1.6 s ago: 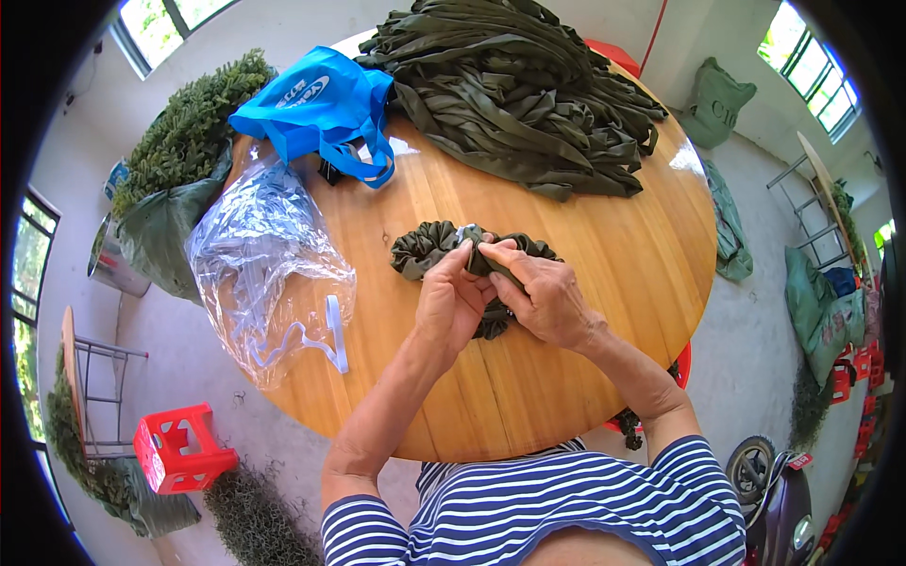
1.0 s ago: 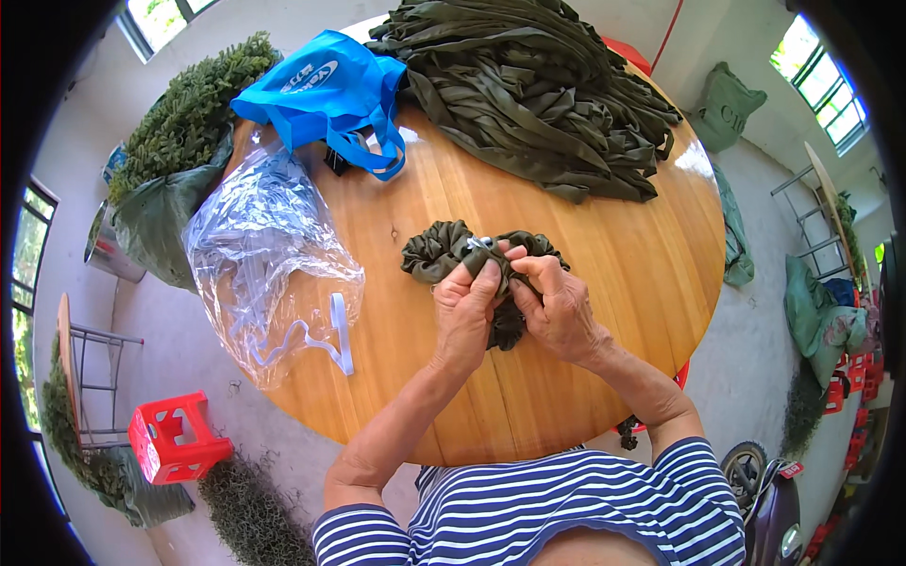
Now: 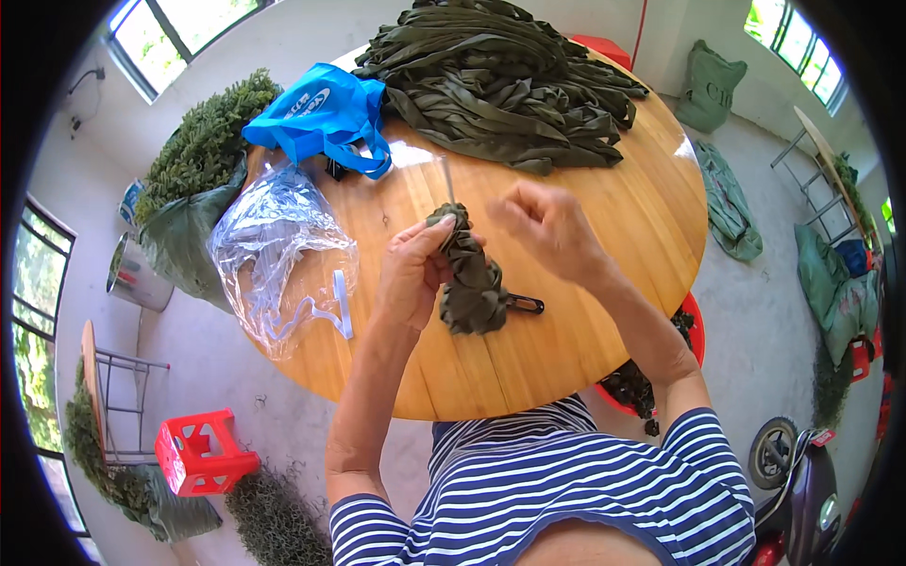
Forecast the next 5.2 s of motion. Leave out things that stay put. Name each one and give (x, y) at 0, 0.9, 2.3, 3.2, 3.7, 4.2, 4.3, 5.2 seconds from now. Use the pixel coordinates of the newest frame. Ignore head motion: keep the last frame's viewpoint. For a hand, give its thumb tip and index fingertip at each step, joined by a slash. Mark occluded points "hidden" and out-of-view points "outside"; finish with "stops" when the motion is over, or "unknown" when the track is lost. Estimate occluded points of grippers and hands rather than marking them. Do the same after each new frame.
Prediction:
olive green scrunchie: (453, 231) (464, 226) (425, 224) (471, 207) (490, 185) (524, 179) (521, 185) (487, 212)
gathered olive fabric tubes on elastic: (473, 300) (457, 305) (499, 257) (505, 281) (506, 279) (521, 271) (521, 276) (496, 294)
thin metal threading rod: (447, 181) (505, 142) hidden (587, 222) (567, 252) (547, 281) (549, 291) (578, 296)
left hand: (448, 219)/(465, 227) (457, 229)/(464, 243) (422, 241)/(394, 177) (471, 211)/(461, 210) (496, 210)/(494, 209) (533, 221)/(533, 214) (541, 233)/(538, 221) (467, 212)/(472, 200)
right hand: (483, 216)/(495, 230) (488, 145)/(476, 178) (519, 167)/(526, 169) (478, 194)/(476, 179) (505, 164)/(501, 152) (529, 135)/(522, 131) (524, 150)/(516, 149) (494, 230)/(502, 223)

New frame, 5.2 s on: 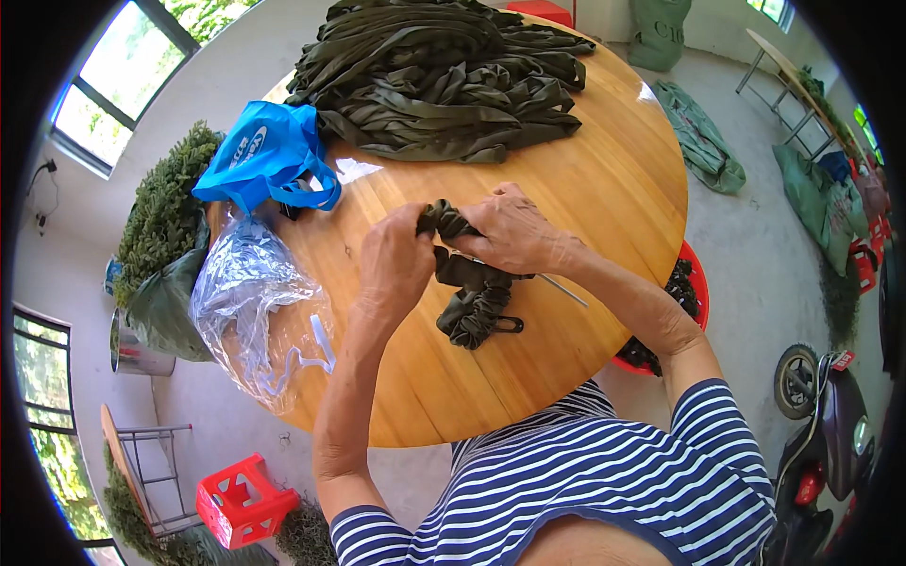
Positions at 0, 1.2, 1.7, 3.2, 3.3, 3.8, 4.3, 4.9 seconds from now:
olive green scrunchie: (446, 221) (481, 299) (482, 287) (461, 340) (456, 365) (442, 381) (410, 399) (415, 401)
gathered olive fabric tubes on elastic: (474, 304) (522, 323) (506, 322) (494, 361) (496, 363) (489, 362) (488, 373) (523, 371)
thin metal threading rod: (561, 289) hidden hidden (518, 290) (523, 284) (465, 236) (445, 262) (442, 268)
left hand: (425, 227)/(427, 213) (468, 296)/(456, 244) (467, 291)/(471, 279) (487, 334)/(485, 315) (476, 346)/(477, 339) (431, 321)/(451, 321) (418, 353)/(432, 352) (412, 359)/(422, 365)
right hand: (457, 238)/(466, 227) (504, 301)/(518, 281) (540, 277)/(550, 275) (550, 275)/(567, 269) (561, 262)/(579, 258) (497, 206)/(495, 184) (466, 338)/(460, 327) (506, 334)/(497, 327)

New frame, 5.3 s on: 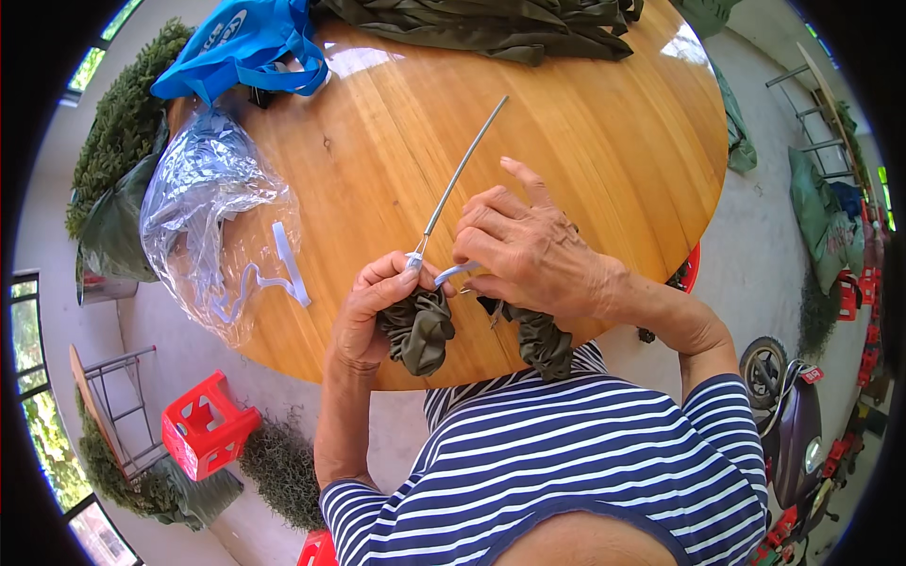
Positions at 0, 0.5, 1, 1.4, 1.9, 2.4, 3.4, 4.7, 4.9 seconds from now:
olive green scrunchie: (418, 331) (425, 328) (418, 303) (409, 298) (425, 304) (430, 307) (441, 327) (407, 241) (387, 202)
gathered olive fabric tubes on elastic: (541, 334) (538, 322) (523, 307) (507, 201) (512, 187) (507, 190) (507, 206) (477, 150) (461, 97)
thin metal threading rod: (462, 166) (469, 161) (470, 162) (474, 154) (487, 152) (486, 152) (452, 150) (379, 107) (378, 81)
black thread snips: (533, 293) (533, 293) (533, 293) (533, 293) (533, 293) (533, 293) (533, 293) (533, 293) (483, 165)
black binder clip: (488, 303) (487, 295) (473, 290) (536, 240) hidden hidden hidden (462, 185) (450, 127)
left hand: (409, 267)/(422, 282) (419, 271)/(437, 279) (389, 247)/(411, 252) (384, 228)/(410, 236) (400, 237)/(428, 243) (421, 241)/(437, 240) (453, 261)/(463, 256) (388, 166)/(407, 169) (365, 127)/(392, 121)
right hand: (475, 275)/(472, 254) (457, 241)/(444, 217) (483, 242)/(463, 221) (580, 224)/(570, 216) (475, 233)/(472, 215) (481, 238)/(484, 226) (473, 245)/(479, 240) (524, 219)/(522, 203) (491, 186)/(482, 162)

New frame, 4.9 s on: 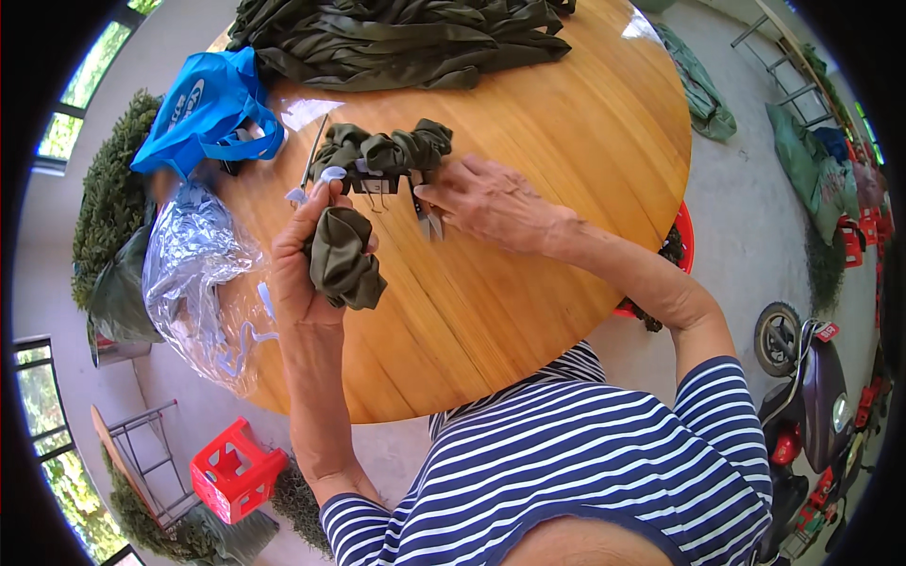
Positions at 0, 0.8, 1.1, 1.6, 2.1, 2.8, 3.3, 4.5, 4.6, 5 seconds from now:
olive green scrunchie: (344, 258) (420, 360) (420, 361) (417, 362) (420, 365) (427, 377) (438, 407) (421, 381) (434, 397) (432, 413)
gathered olive fabric tubes on elastic: (385, 150) (391, 237) stops
thin metal threading rod: (314, 149) (336, 231) (337, 231) (340, 231) (343, 231) (351, 240) (355, 249) (535, 326) (541, 337) (533, 294)
black thread snips: (423, 207) (479, 252) (482, 294) (432, 295) (424, 301) (472, 229) (504, 151) stops
black binder clip: (374, 185) (424, 260) stops
left hand: (312, 193)/(334, 183) (391, 306)/(402, 292) (389, 306)/(403, 299) (387, 307)/(401, 307) (394, 306)/(404, 309) (409, 318)/(421, 323) (428, 350)/(437, 350) (417, 367)/(413, 352) (424, 371)/(427, 354) (426, 368)/(437, 370)
right hand: (449, 217)/(436, 196) (498, 251)/(498, 236) (479, 298)/(471, 287) (429, 288)/(443, 328) (408, 284)/(444, 331) (460, 252)/(486, 262) (381, 317)/(356, 323) (450, 377)/(446, 356) (454, 370)/(461, 360) (455, 350)/(473, 379)

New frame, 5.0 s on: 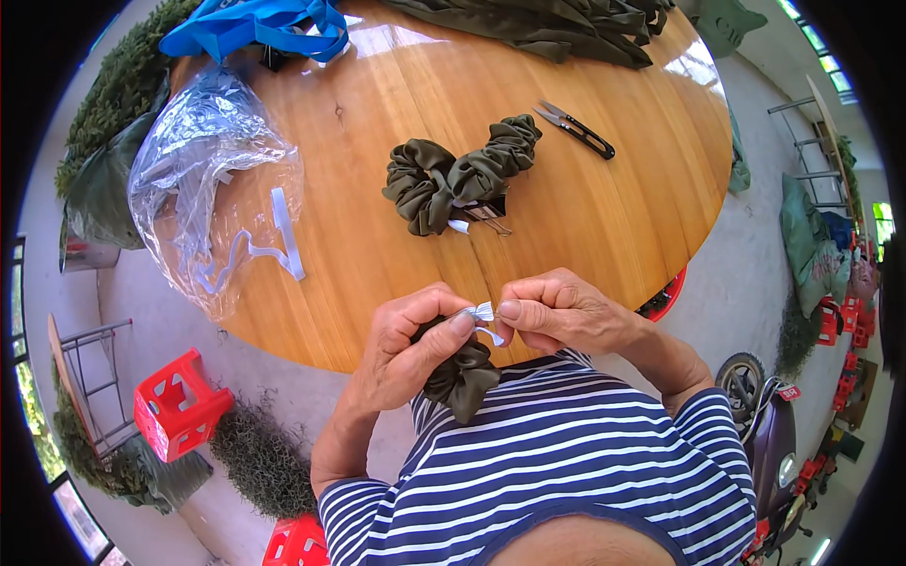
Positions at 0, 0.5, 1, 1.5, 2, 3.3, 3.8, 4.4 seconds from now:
olive green scrunchie: (460, 372) (483, 366) (487, 335) (503, 333) (511, 336) (506, 338) (507, 328) (533, 334)
thin metal threading rod: (582, 269) (580, 218) (576, 174) stops
left hand: (468, 319)/(473, 325) (476, 321)/(479, 312) (455, 276)/(470, 281) (479, 283)/(486, 280) (496, 298)/(496, 283) (511, 327)/(513, 318) (517, 312)/(504, 283) (512, 285)/(513, 281)
right hand: (505, 306)/(509, 343) (521, 263)/(525, 277) (487, 298)/(487, 279) (491, 285)/(485, 265) (502, 266)/(487, 265) (516, 297)/(519, 294) (527, 293)/(535, 288) (541, 294)/(559, 295)

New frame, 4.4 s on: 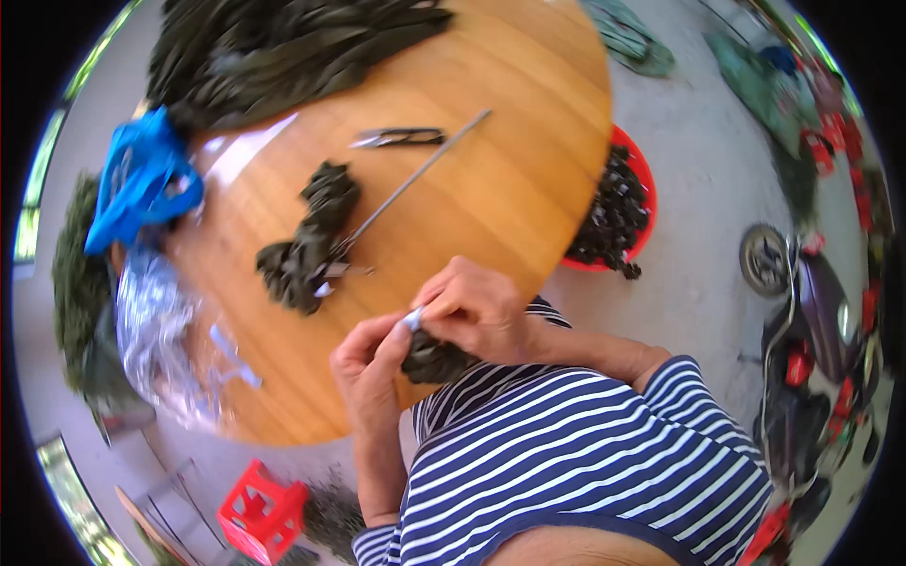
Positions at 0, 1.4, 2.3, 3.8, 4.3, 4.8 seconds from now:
gathered olive fabric tubes on elastic: (311, 243) (311, 243) (331, 253) (351, 343) (345, 322) (342, 276)
black binder clip: (337, 265) (337, 265) hidden (349, 302) (369, 326) hidden
left hand: (395, 323)/(402, 316) (365, 375)/(351, 365) (326, 336)/(313, 316) (327, 361)/(336, 359) (350, 376)/(349, 378) (363, 393)/(357, 386)
right hand: (425, 318)/(436, 312) (633, 99)/(627, 97) (351, 337)/(346, 326) (354, 293)/(321, 300) (389, 317)/(340, 314) (364, 315)/(339, 311)

